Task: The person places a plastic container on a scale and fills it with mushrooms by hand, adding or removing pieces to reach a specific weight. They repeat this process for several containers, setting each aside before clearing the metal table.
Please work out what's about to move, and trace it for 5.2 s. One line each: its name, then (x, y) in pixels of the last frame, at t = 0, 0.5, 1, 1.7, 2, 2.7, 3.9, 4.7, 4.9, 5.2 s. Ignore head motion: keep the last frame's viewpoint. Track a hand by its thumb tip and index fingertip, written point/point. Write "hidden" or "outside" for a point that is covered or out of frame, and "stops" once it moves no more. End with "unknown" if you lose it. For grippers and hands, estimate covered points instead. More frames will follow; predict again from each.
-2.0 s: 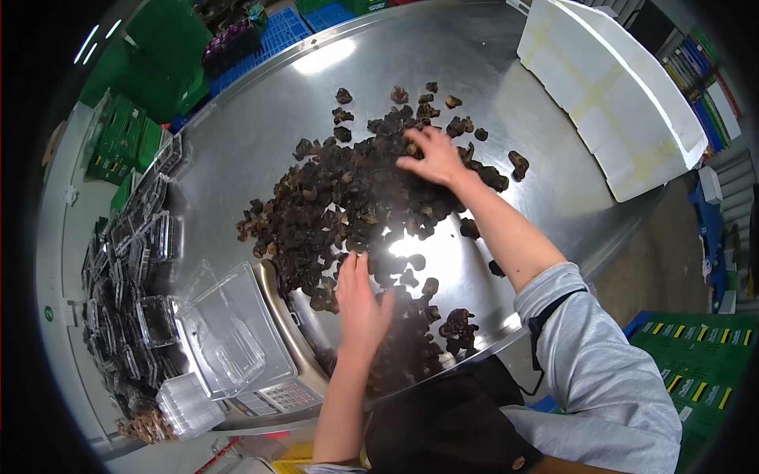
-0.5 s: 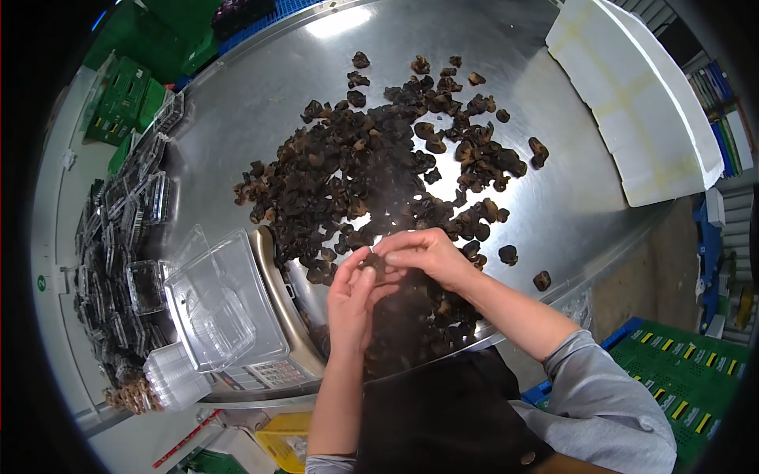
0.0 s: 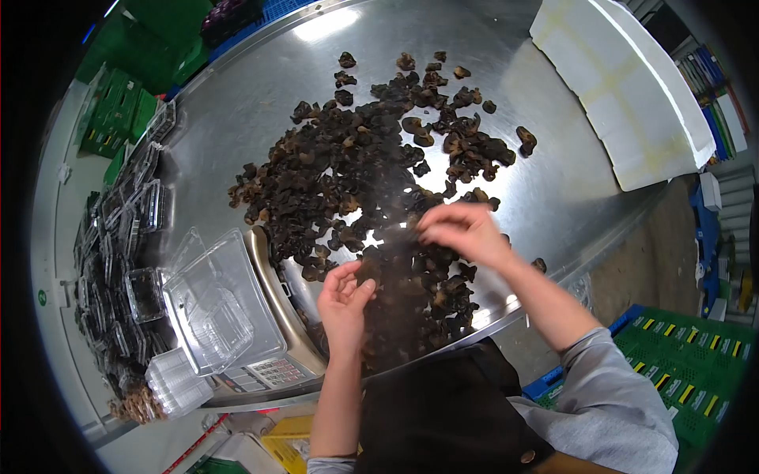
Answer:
handful of dark mushrooms: hidden hidden hidden (409, 284) (386, 259) (212, 334) stops
left hand: (369, 281)/(356, 263) (371, 296)/(377, 288) (374, 283)/(381, 277) (406, 316)/(380, 271) (391, 281)/(361, 240) (217, 353)/(197, 330) (174, 365)/(173, 349) (171, 375)/(169, 366) (183, 368)/(179, 360) (191, 371)/(188, 364)
right hand: (429, 232)/(424, 227) (512, 191)/(509, 180) (421, 285)/(409, 279) (433, 297)/(411, 244) (400, 283)/(381, 243) (229, 354)/(208, 334) (206, 356)/(197, 344) (328, 342)/(317, 327) (332, 334)/(327, 326) (328, 327)/(330, 317)

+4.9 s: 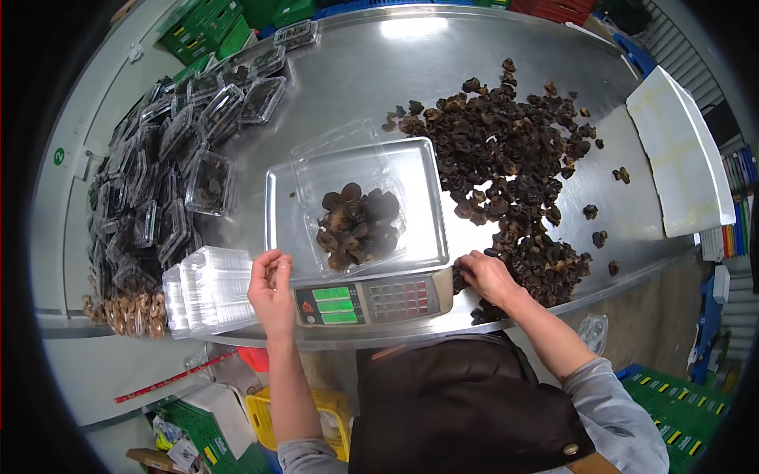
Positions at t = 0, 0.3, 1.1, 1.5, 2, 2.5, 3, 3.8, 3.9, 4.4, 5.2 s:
clear plastic clamshell container: (351, 206) (351, 206) (351, 206) (351, 206) (357, 214) (364, 231) (307, 72) (308, 53) stops
clear plastic clamshell container: hidden hidden hidden hidden hidden hidden hidden (221, 290) (217, 288) (268, 150) (348, 192)
handful of dark mushrooms: (357, 226) (357, 226) (357, 226) (357, 226) (357, 226) (363, 223) (306, 69) (308, 53) stops
left hand: (280, 260)/(276, 250) (287, 270)/(282, 260) (280, 272)/(275, 262) (290, 268)/(284, 257) (291, 261)/(313, 263) (329, 270)/(324, 265) (316, 140)/(306, 129) (211, 291)/(212, 304) (202, 292)/(206, 301) (309, 262)/(307, 256) (501, 241)/(487, 189)
right hand: (466, 274)/(462, 265) (486, 257)/(487, 250) (430, 207)/(427, 199) (395, 242)/(392, 234) (407, 148)/(392, 146) (421, 228)/(417, 218) (435, 240)/(425, 236) (600, 326)/(607, 315) (609, 316)/(612, 310) (622, 264)/(630, 251) (559, 164)/(563, 155)

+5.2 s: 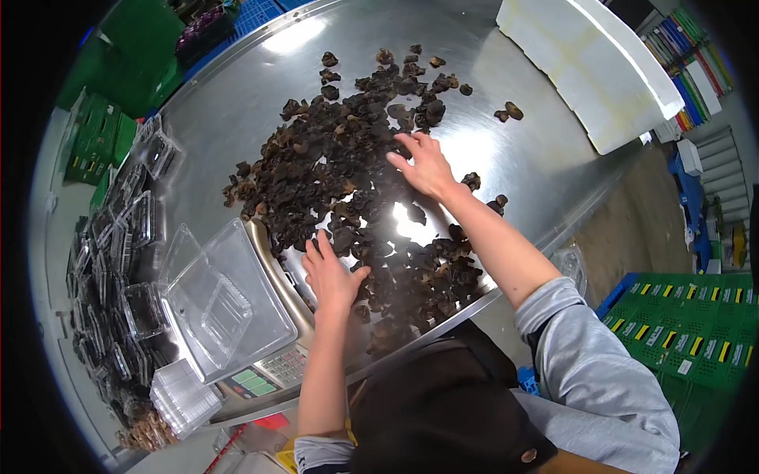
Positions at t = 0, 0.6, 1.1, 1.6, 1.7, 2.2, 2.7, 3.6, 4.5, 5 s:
clear plastic clamshell container: (213, 302) (213, 302) (213, 302) (213, 302) (213, 302) (213, 302) (213, 302) (211, 305) (122, 276) (93, 254)
handful of dark mushrooms: hidden (337, 243) (192, 333) (190, 343) (190, 343) (190, 343) (190, 343) (190, 343) (115, 286) (94, 256)
left hand: (360, 273)/(317, 232) (355, 264)/(327, 220) (217, 330)/(189, 311) (205, 376)/(171, 345) (195, 389)/(165, 363) (233, 373)/(211, 362) (212, 379)/(204, 373) (210, 362)/(217, 355) (127, 323)/(130, 321) (165, 385)/(151, 391)
right hand: (391, 158)/(401, 139) (331, 235)/(334, 216) (190, 326)/(184, 306) (242, 273)/(234, 258) (306, 241)/(301, 220) (296, 263)/(284, 243) (215, 377)/(190, 359) (186, 243)/(192, 234) (220, 309)/(222, 297) (281, 343)/(276, 338)

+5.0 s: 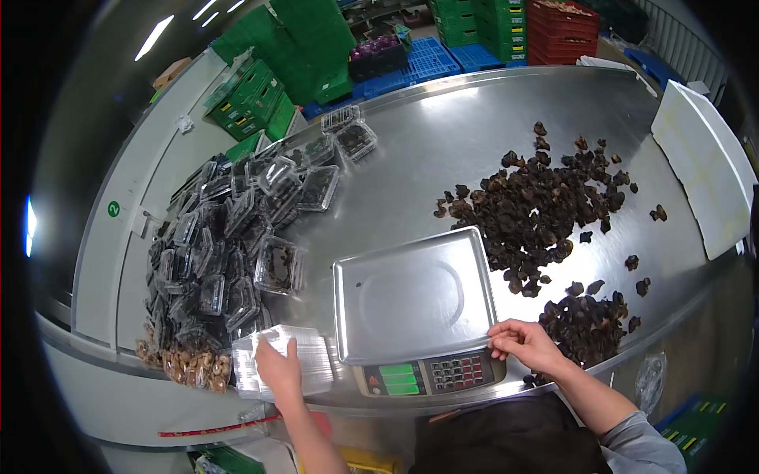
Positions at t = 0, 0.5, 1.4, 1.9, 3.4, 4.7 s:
clear plastic clamshell container: (280, 355) (286, 358) (410, 292) stops
handful of dark mushrooms: hidden (581, 328) (581, 328) (576, 318) (419, 306) (419, 306)
left hand: (290, 343)/(263, 340) (275, 360)/(280, 368) (564, 344)/(563, 304) (577, 331)/(582, 291) (381, 328)/(376, 295) (461, 358)/(452, 344)
right hand: (496, 341)/(489, 336) (488, 363)/(480, 359) (629, 274)/(630, 259) (586, 338)/(585, 295) (457, 288)/(447, 264) (472, 346)/(462, 344)

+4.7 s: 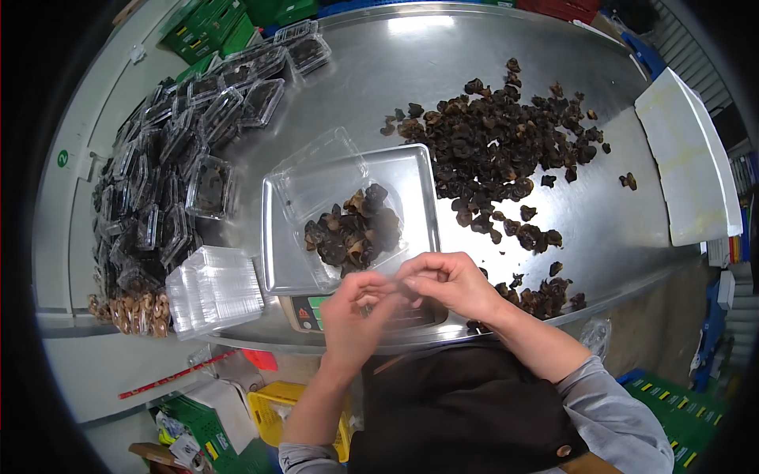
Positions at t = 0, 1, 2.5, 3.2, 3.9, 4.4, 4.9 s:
left hand: (395, 296)/(384, 277) (298, 345)/(277, 327) (300, 273)/(293, 263) (293, 237)/(293, 231) (331, 250)/(342, 245) (346, 273)/(347, 254) (376, 292)/(363, 260)
right hand: (409, 282)/(396, 278) (389, 232)/(386, 182) (413, 214)/(406, 206) (398, 230)/(388, 223) (364, 250)/(354, 239) (382, 269)/(375, 240) (386, 289)/(378, 274)

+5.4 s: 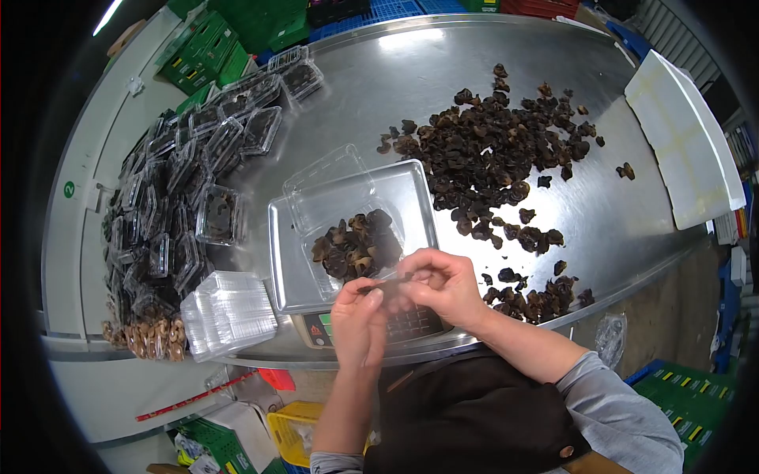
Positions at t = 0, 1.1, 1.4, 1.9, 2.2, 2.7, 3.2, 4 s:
clear plastic clamshell container: (346, 220) (346, 220) (346, 220) (351, 248) (360, 252) (243, 163) (261, 132) (261, 132)
clear plastic clamshell container: hidden hidden hidden hidden hidden hidden (225, 303) (206, 287)
handful of dark mushrooms: (356, 245) (356, 245) (356, 245) (356, 245) (357, 248) (242, 162) (261, 132) (261, 132)
left hand: (378, 293)/(374, 283) (287, 304)/(271, 279) (283, 295)/(278, 286) (284, 292)/(322, 291) (327, 298)/(322, 293) (222, 201)/(231, 197) (233, 311)/(211, 311) (235, 323)/(231, 309)
right hand: (400, 290)/(394, 278) (633, 160)/(624, 149) (589, 111)/(572, 106) (385, 203)/(378, 191) (408, 254)/(404, 240) (393, 234)/(385, 229) (441, 291)/(431, 288) (468, 297)/(458, 294)

